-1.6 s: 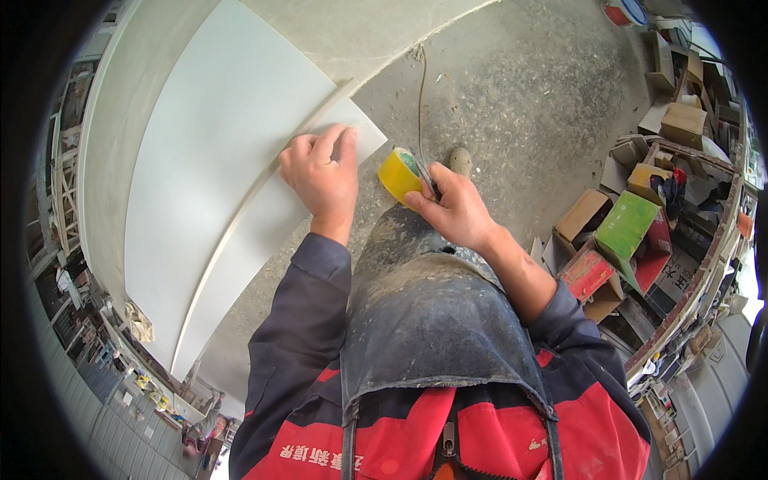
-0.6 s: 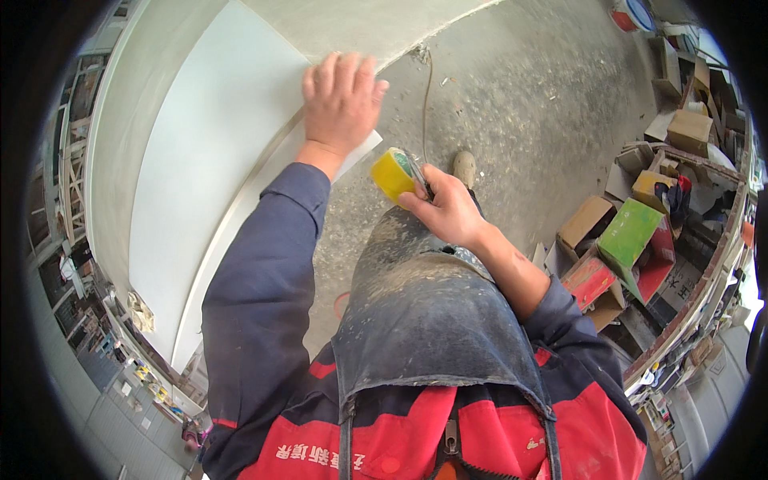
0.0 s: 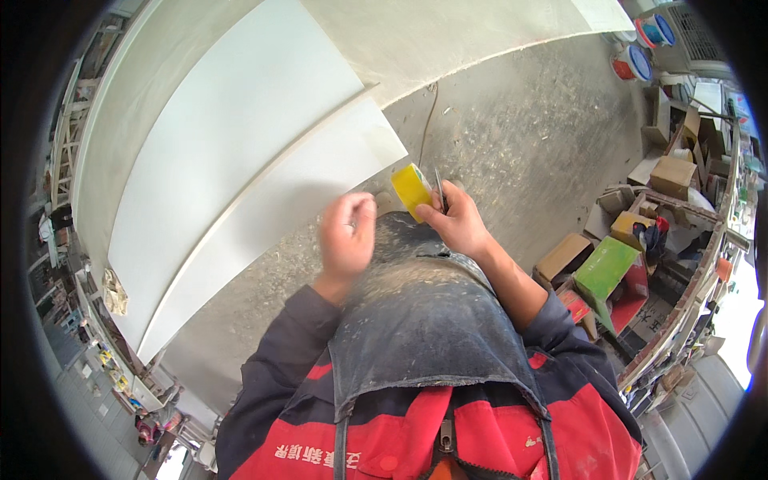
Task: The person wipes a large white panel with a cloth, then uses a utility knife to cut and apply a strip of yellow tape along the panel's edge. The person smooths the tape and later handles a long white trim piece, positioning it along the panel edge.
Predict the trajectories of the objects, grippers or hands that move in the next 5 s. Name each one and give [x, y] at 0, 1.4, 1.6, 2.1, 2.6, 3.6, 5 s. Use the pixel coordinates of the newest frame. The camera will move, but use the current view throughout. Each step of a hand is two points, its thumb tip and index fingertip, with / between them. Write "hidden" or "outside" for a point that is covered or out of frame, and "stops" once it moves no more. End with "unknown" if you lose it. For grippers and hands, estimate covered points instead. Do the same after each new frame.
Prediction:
yellow tape roll: [413, 191] [425, 192] [426, 192] [426, 193] [425, 192] [418, 197] [426, 201]
utility knife: [440, 192] [383, 132] [382, 133] [382, 123] [382, 113] [536, 40] [426, 154]
left hand: [371, 203]/[364, 184] [407, 172]/[406, 167] [407, 172]/[406, 168] [407, 173]/[406, 169] [409, 173]/[406, 170] [404, 178]/[402, 174] [416, 181]/[416, 181]
right hand: [420, 210]/[438, 209] [422, 123]/[383, 127] [421, 124]/[380, 129] [464, 112]/[418, 117] [395, 125]/[401, 113] [522, 50]/[529, 56] [448, 151]/[432, 146]

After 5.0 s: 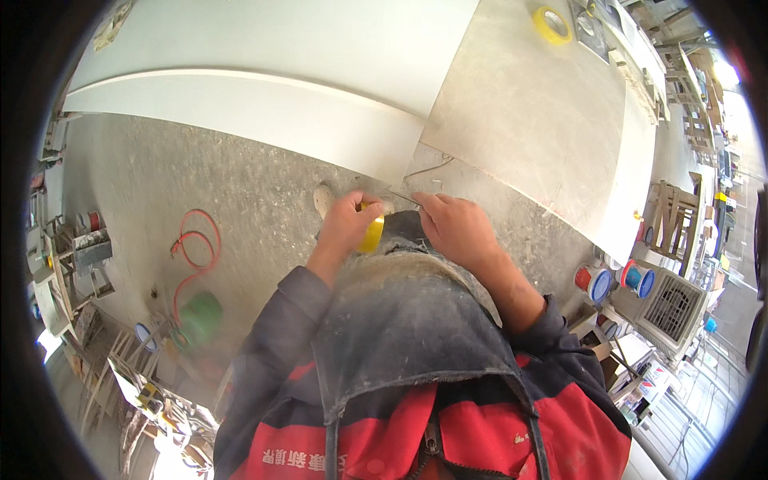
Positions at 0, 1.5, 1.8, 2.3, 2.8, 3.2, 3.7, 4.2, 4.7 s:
yellow tape roll: [370, 227] [371, 233] [371, 232] [325, 223] [261, 158] [207, 172] [213, 188] [225, 184] [227, 184]
utility knife: [409, 199] [401, 197] [413, 202] [397, 209] [296, 153] [218, 188] [232, 205] [243, 195] [244, 195]
left hand: [380, 207]/[378, 206] [382, 200]/[382, 211] [380, 201]/[380, 210] [318, 204]/[325, 198] [250, 142]/[259, 133] [208, 149]/[215, 150] [231, 114]/[233, 112] [244, 112]/[250, 88] [295, 95]/[310, 75]
right hand: [426, 213]/[419, 199] [418, 214]/[413, 199] [435, 219]/[430, 206] [376, 235]/[398, 236] [265, 181]/[286, 177] [194, 193]/[206, 201] [213, 200]/[221, 215] [222, 195]/[230, 209] [222, 197]/[230, 210]

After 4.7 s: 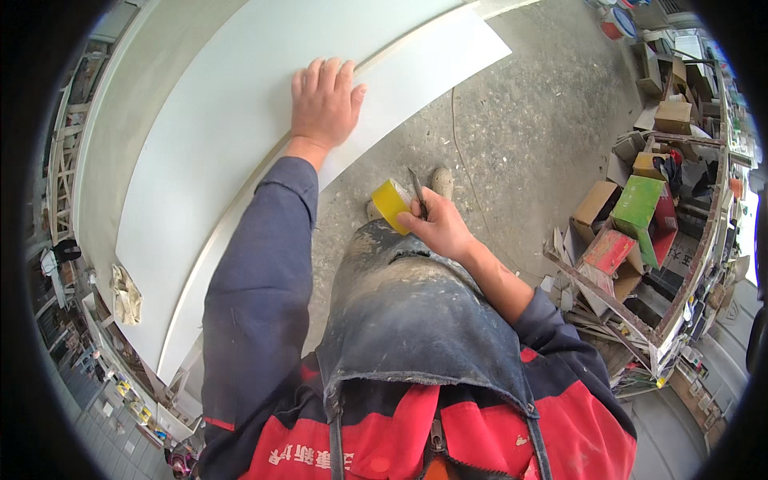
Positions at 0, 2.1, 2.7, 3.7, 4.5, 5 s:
yellow tape roll: [394, 205] [405, 199] [404, 199] [359, 235] [252, 310] [278, 307]
utility knife: [418, 193] [386, 150] [383, 150] [370, 191] [270, 303] [294, 301]
left hand: [364, 89]/[356, 65] [379, 173]/[395, 174] [381, 173]/[394, 175] [341, 233]/[340, 216] [235, 290]/[242, 284] [239, 264]/[238, 262]
right hand: [403, 217]/[421, 217] [408, 143]/[413, 137] [402, 144]/[411, 139] [378, 231]/[390, 212] [265, 322]/[275, 313] [284, 315]/[298, 316]

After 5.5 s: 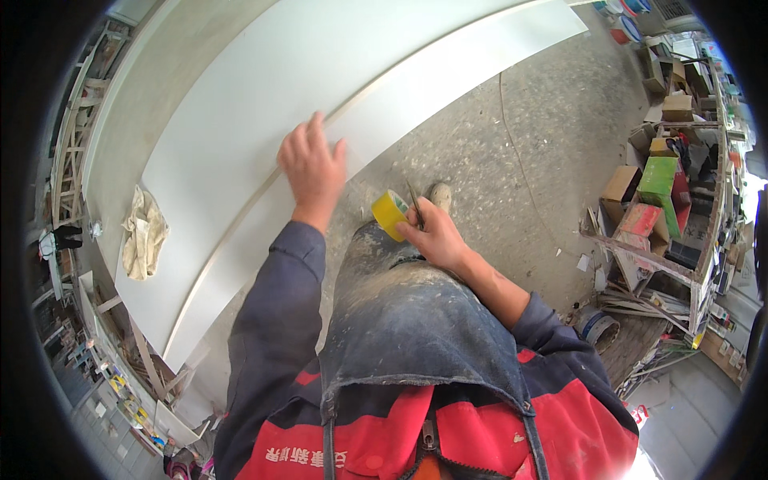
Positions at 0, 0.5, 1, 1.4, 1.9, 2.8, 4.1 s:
yellow tape roll: [391, 215] [390, 217] [392, 215] [397, 212] [400, 210] [400, 211] [260, 303]
utility knife: [415, 206] [415, 210] [416, 198] [415, 184] [388, 165] [381, 169] [278, 288]
left hand: [345, 143]/[321, 113] [371, 114]/[364, 92] [376, 205]/[366, 196] [380, 196]/[387, 190] [376, 190]/[390, 190] [379, 188]/[393, 189] [241, 291]/[248, 286]
right hand: [401, 226]/[418, 224] [401, 229]/[416, 227] [403, 227]/[418, 223] [416, 208]/[427, 199] [407, 161]/[405, 156] [400, 160]/[403, 156] [275, 310]/[285, 298]

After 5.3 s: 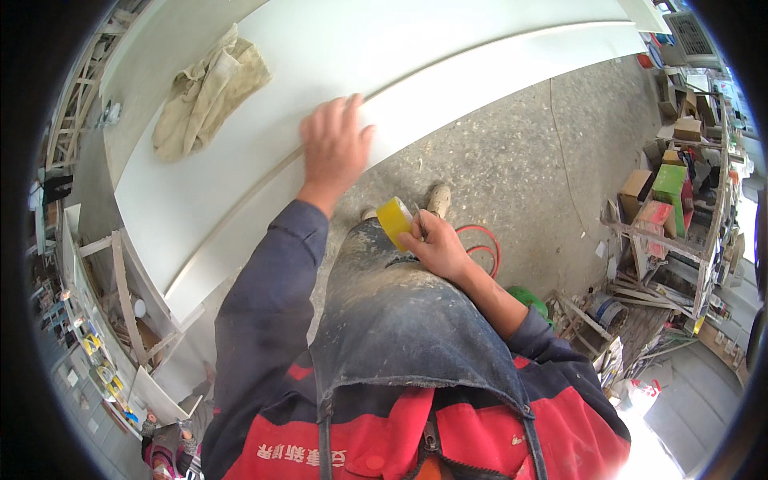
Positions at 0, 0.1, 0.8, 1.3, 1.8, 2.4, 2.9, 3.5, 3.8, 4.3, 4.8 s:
yellow tape roll: [397, 223] [396, 224] [399, 222] [396, 221] [405, 218] [407, 217] [407, 218] [379, 247] [321, 267] [251, 297] [274, 299]
utility knife: [420, 223] [418, 224] [417, 216] [419, 208] [403, 170] [389, 166] [385, 169] [420, 175] [329, 231] [270, 288] [291, 292]
left hand: [369, 130]/[357, 97] [381, 118]/[375, 90] [396, 186]/[389, 165] [372, 195]/[381, 192] [380, 187]/[386, 189] [382, 186]/[387, 188] [383, 186]/[390, 191] [357, 227]/[360, 225] [290, 255]/[295, 251] [228, 276]/[234, 274] [234, 251]/[233, 246]
right hand: [402, 237]/[422, 237] [402, 238]/[421, 237] [402, 235]/[421, 236] [414, 237]/[430, 228] [419, 172]/[418, 163] [412, 162]/[414, 157] [407, 163]/[410, 158] [417, 204]/[437, 192] [340, 271]/[348, 249] [265, 308]/[275, 299] [280, 309]/[294, 308]

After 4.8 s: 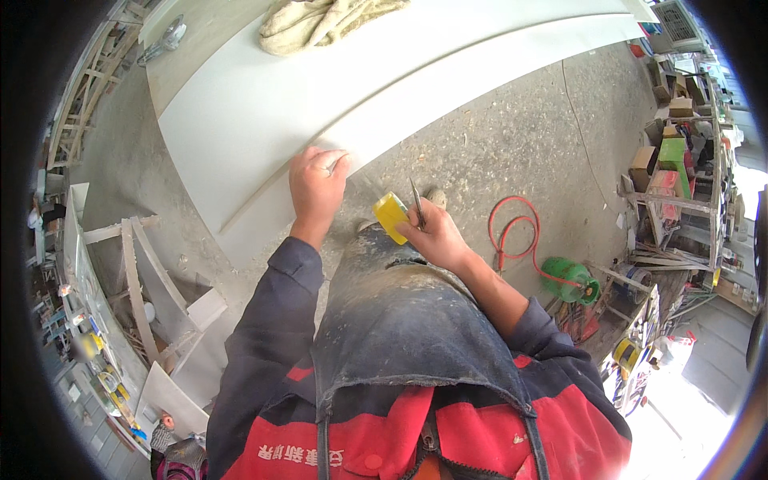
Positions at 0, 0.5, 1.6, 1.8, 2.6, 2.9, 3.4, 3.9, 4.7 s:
yellow tape roll: [392, 217] [391, 217] [393, 217] [394, 215] [402, 214] [401, 215] [401, 215] [401, 214] [330, 266]
utility knife: [418, 205] [411, 209] [418, 201] [422, 197] [392, 166] [392, 166] [388, 167] [399, 158] [343, 231]
left hand: [348, 158]/[344, 155] [363, 128]/[356, 95] [371, 192]/[378, 189] [376, 190]/[384, 187] [382, 186]/[389, 187] [383, 187]/[390, 188] [382, 187]/[390, 188] [383, 189]/[391, 190] [298, 257]/[305, 254]
right hand: [401, 228]/[419, 225] [398, 227]/[413, 225] [403, 226]/[421, 226] [411, 222]/[426, 220] [411, 164]/[415, 160] [412, 163]/[416, 159] [408, 164]/[412, 159] [423, 154]/[427, 152] [349, 270]/[357, 250]

